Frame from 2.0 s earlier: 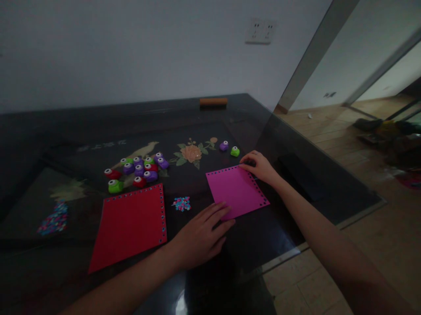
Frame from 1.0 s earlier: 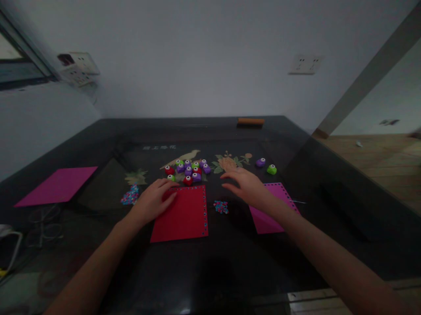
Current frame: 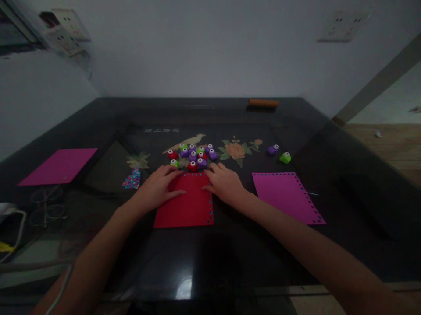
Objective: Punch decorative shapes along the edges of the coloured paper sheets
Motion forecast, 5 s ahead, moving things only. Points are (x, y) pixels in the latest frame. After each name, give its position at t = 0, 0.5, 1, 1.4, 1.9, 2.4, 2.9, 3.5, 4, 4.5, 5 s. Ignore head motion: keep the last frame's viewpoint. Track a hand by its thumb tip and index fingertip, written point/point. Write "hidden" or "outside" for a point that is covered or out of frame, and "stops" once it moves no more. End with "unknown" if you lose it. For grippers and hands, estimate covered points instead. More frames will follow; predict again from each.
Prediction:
red paper sheet: (187, 201) (186, 200) (185, 195) (193, 180) (198, 182) (200, 181) (201, 182) (201, 188) (208, 202) (214, 215) (215, 218)
left hand: (186, 191)/(185, 173) (182, 186)/(180, 174) (173, 167)/(170, 165) (181, 175)/(182, 174) (190, 196)/(191, 186) (192, 201)/(196, 187) (193, 202)/(194, 184) (194, 209)/(196, 202) (199, 221)/(203, 209) (202, 235)/(214, 206) (204, 239)/(216, 204)
right hand: (203, 187)/(206, 174) (204, 187)/(207, 175) (206, 176)/(213, 177) (214, 161)/(225, 164) (220, 157)/(228, 159) (220, 156)/(226, 157) (220, 156)/(225, 157) (221, 157)/(226, 161) (226, 152)/(228, 158) (214, 148)/(217, 151) (209, 156)/(214, 153)

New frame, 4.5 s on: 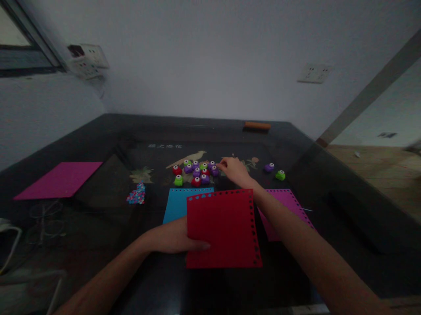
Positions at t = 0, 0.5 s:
right hand: (217, 165)/(219, 168) (211, 172)/(216, 169)

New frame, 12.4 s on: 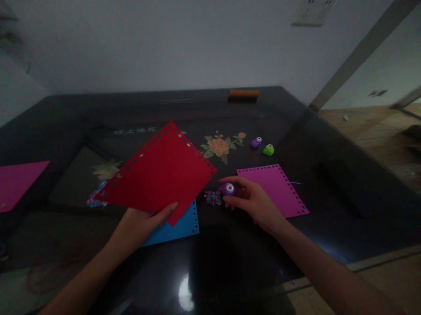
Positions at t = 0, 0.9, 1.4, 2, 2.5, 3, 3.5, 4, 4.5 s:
red paper sheet: (160, 175) (174, 178) (174, 178) (173, 177) (192, 184) (211, 197) (215, 196) (238, 191) (279, 181)
purple craft punch: (228, 190) (261, 142) (251, 147) (256, 148) stops
left hand: (170, 206)/(169, 200) (177, 199)/(174, 187) unknown
right hand: (222, 199)/(220, 182) (255, 146)/(255, 137) (249, 150)/(248, 143) (254, 152)/(254, 143) (256, 178)/(249, 174) (238, 197)/(238, 193) (253, 177)/(243, 188) (272, 178)/(265, 183) (301, 168)/(299, 165)

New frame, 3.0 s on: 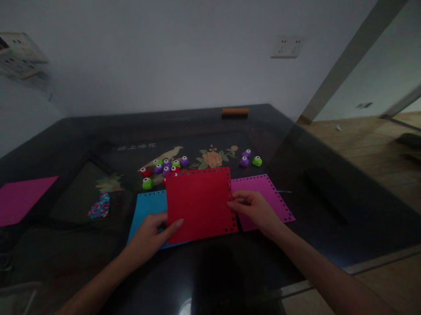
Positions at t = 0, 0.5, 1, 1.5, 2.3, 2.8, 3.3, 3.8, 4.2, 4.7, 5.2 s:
red paper sheet: (201, 205) (203, 204) (222, 198) (264, 189) (263, 199) (262, 199) (261, 198) (261, 200) stops
right hand: (224, 204)/(226, 201) (236, 186)/(230, 197) (250, 185)/(247, 191) (281, 177)/(281, 174) (274, 188)/(275, 181) stops

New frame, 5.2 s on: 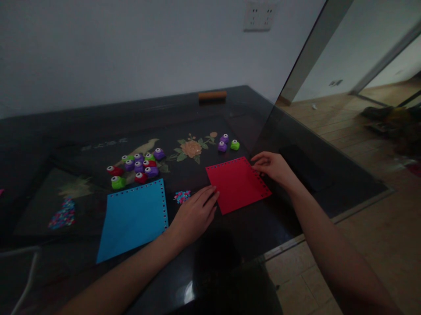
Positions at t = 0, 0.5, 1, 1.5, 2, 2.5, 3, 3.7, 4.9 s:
bright blue paper sheet: (135, 219) (135, 219) (135, 219) (135, 219) (135, 219) (135, 219) (135, 220) (123, 219) (127, 179)
left hand: (214, 207)/(220, 194) (213, 206)/(223, 195) (181, 204)/(194, 195) (111, 190)/(119, 185) (134, 198)/(136, 187) (139, 203)/(137, 186) (138, 204)/(134, 190) (118, 193)/(114, 188) (130, 203)/(125, 225)
right hand: (251, 168)/(252, 163) (251, 167)/(252, 163) (251, 167)/(252, 163) (253, 154)/(254, 156) (164, 187)/(163, 181) (158, 199)/(157, 179) (157, 199)/(156, 180) (152, 192)/(160, 191) (161, 165)/(167, 167)

